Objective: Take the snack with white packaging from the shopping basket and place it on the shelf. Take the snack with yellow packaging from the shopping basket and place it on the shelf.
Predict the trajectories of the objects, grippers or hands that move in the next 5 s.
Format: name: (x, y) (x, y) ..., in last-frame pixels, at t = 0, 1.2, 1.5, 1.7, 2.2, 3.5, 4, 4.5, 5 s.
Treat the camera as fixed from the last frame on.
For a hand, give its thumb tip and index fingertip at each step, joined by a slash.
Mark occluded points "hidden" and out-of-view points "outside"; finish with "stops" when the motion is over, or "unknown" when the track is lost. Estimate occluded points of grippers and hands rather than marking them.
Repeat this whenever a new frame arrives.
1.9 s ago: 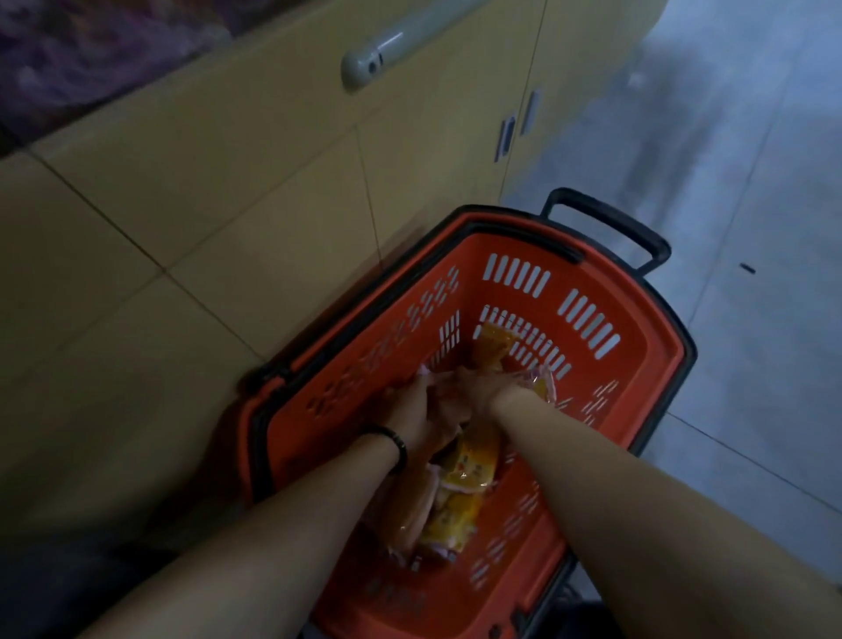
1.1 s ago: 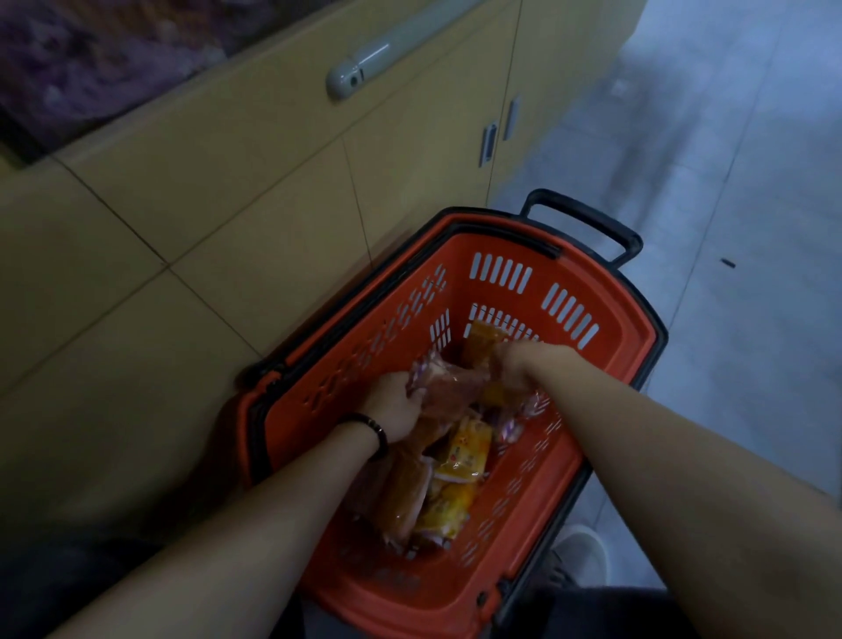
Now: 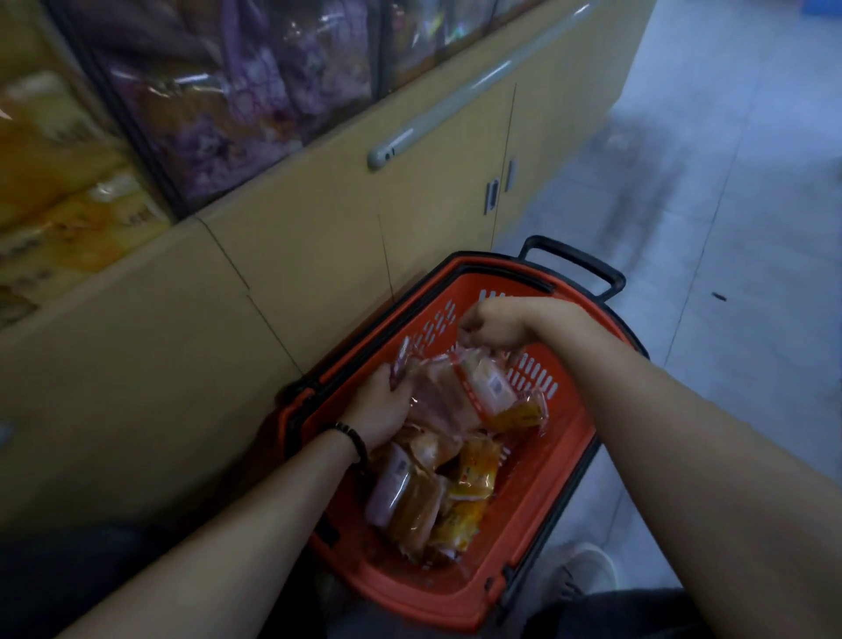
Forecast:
white snack pack with purple print: (434, 398) (169, 456) hidden hidden hidden hidden hidden hidden hidden
white snack pack with purple print: (484, 382) (329, 427) (54, 489) hidden hidden hidden hidden hidden hidden
left hand: (426, 356)/(419, 376) (286, 430)/(285, 383) outside/(35, 334) outside unknown
right hand: (474, 340)/(473, 353) (389, 377)/(381, 328) (334, 368)/(297, 290) (346, 184)/(324, 146) unknown

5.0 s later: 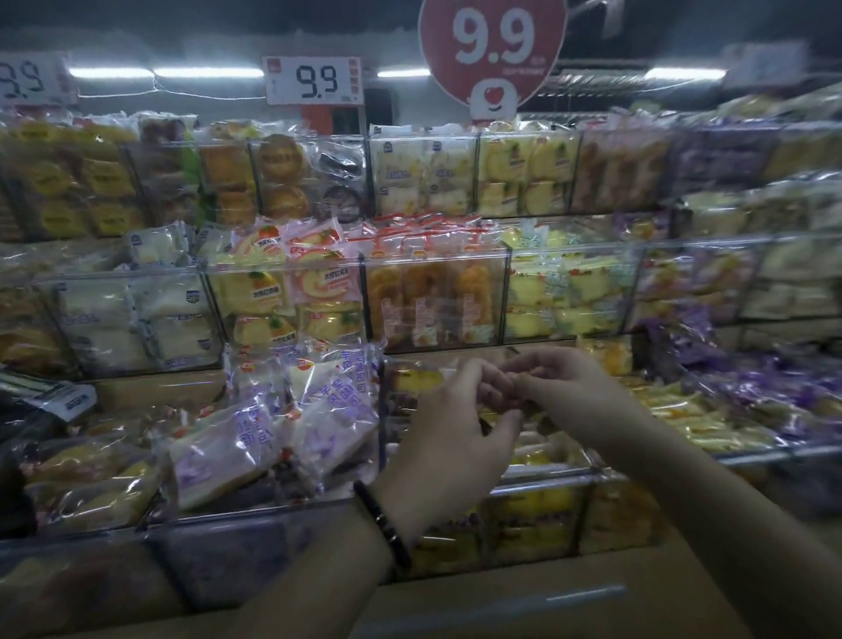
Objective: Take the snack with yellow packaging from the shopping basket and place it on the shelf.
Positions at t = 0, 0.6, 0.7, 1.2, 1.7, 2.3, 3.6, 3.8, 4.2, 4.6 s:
left hand: (522, 407)/(515, 391) outside outside outside outside outside outside outside outside outside
right hand: (504, 377)/(496, 380) outside outside outside outside outside outside outside outside outside

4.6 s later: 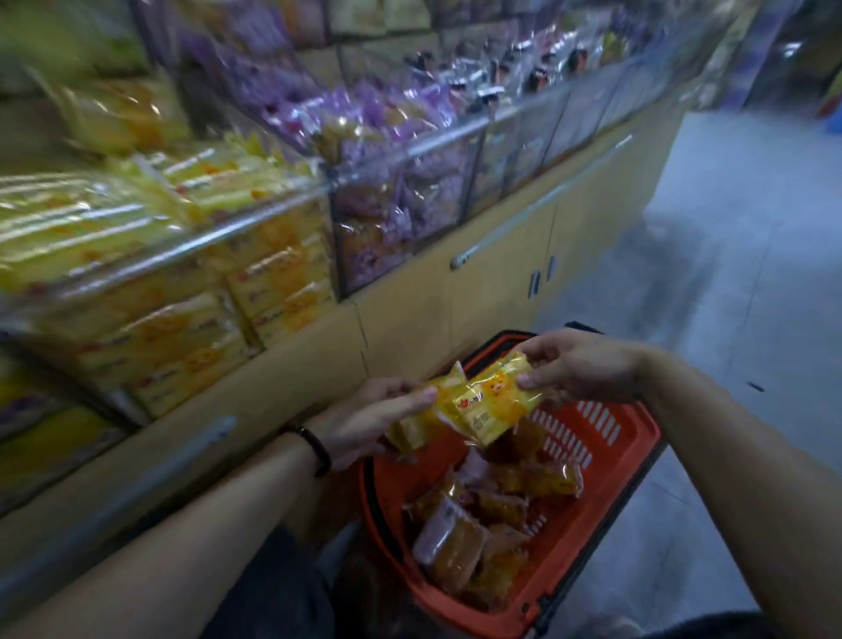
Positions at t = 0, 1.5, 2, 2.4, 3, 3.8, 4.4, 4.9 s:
yellow snack pack with bear: (428, 411) outside outside outside outside outside stops
yellow snack pack with bear: (493, 397) (101, 44) (117, 99) (134, 114) (142, 117) stops
left hand: (443, 392)/(438, 400) outside outside outside outside (473, 313)/(458, 318) (488, 472)/(469, 477) (448, 504)/(433, 495)
right hand: (514, 384)/(504, 382) (165, 31)/(160, 11) (159, 65)/(145, 44) (178, 93)/(170, 68) (168, 86)/(164, 71) (465, 281)/(463, 288) (507, 446)/(517, 453) (459, 517)/(477, 515)

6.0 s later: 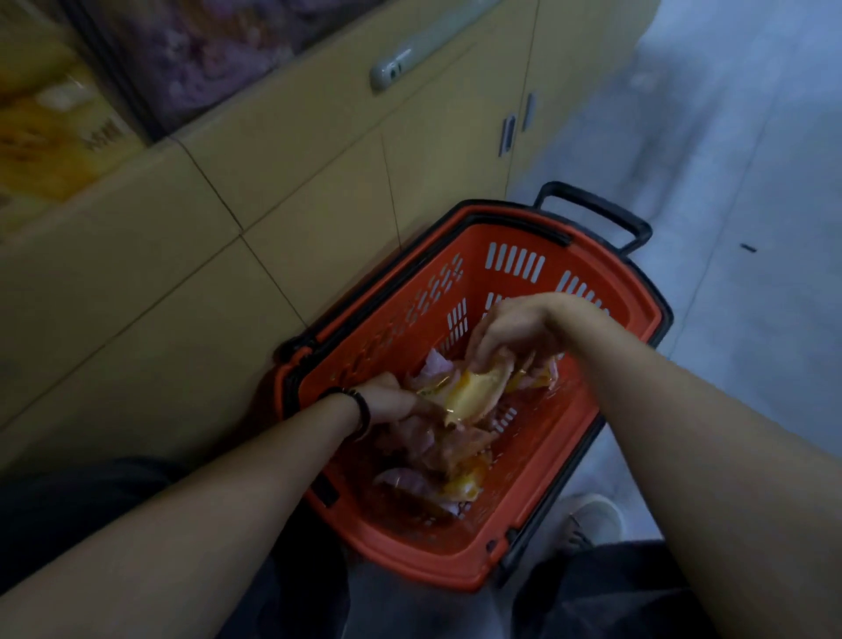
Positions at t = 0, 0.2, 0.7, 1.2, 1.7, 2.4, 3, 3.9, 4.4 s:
yellow toast roll pack with purple lettering: (424, 391) (430, 359) (405, 272) (355, 228) (350, 215) hidden hidden hidden hidden
yellow snack pack with bear: (474, 391) (490, 362) (503, 276) (511, 212) (482, 204) hidden hidden hidden hidden
left hand: (450, 416)/(422, 418) (452, 385)/(435, 393) (425, 289)/(396, 257) (376, 215)/(371, 221) (411, 257)/(358, 212) unknown
right hand: (479, 377)/(476, 370) (505, 341)/(495, 332) (523, 289)/(519, 232) (547, 260)/(552, 163) (528, 196)/(517, 138) unknown

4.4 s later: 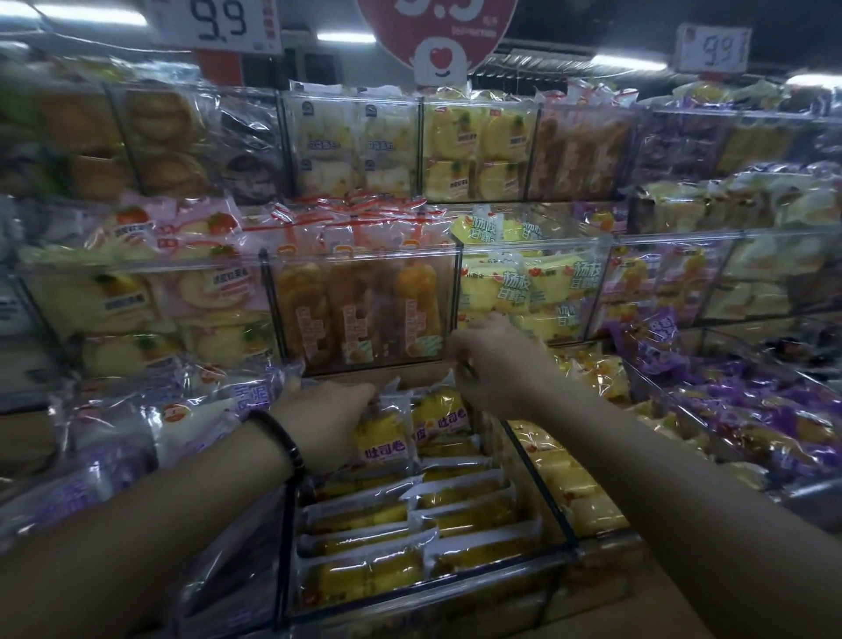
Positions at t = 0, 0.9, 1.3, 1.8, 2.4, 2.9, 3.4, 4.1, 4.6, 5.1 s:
yellow toast roll pack with purple lettering: (379, 437) (373, 417) (377, 429) (343, 420) stops
yellow snack pack with bear: (519, 375) (534, 384) stops
left hand: (370, 450)/(371, 408) (348, 453)/(348, 419) (351, 430)/(360, 395) (515, 443)/(506, 442) outside outside outside outside outside outside
right hand: (452, 376)/(446, 352) (429, 395)/(417, 384) (439, 403)/(433, 374) (506, 423)/(513, 418) outside outside outside outside outside outside

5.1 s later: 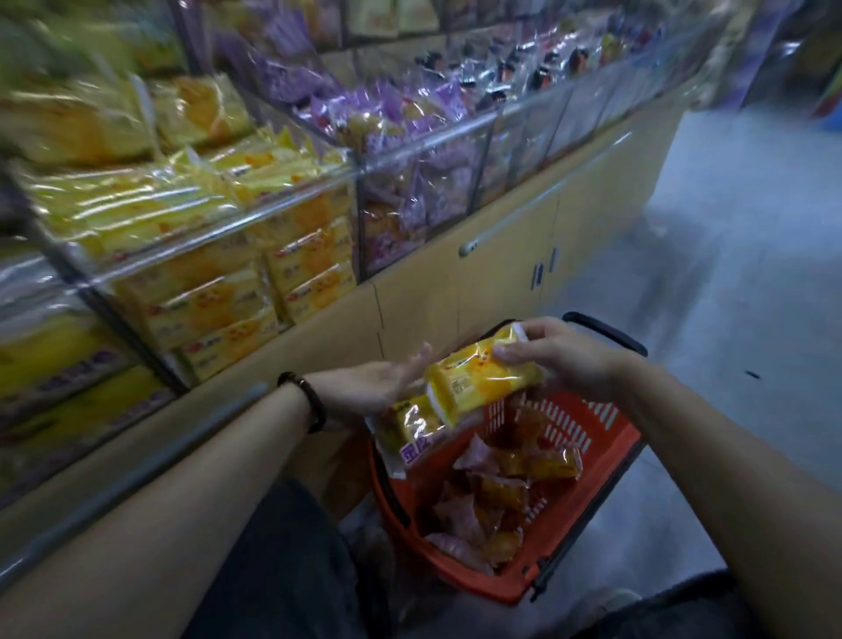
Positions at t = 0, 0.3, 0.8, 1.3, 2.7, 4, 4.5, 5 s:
yellow toast roll pack with purple lettering: (414, 428) (355, 419) outside outside outside hidden hidden hidden
yellow snack pack with bear: (483, 373) (450, 263) outside (34, 91) hidden hidden hidden hidden
left hand: (437, 353)/(442, 369) (378, 403)/(384, 380) outside/(51, 221) outside outside (468, 499)/(469, 493) (458, 519)/(459, 497) (456, 514)/(461, 499)
right hand: (489, 357)/(490, 362) (477, 256)/(469, 260) (205, 21)/outside (70, 92)/(80, 66) outside (503, 483)/(502, 477) unknown

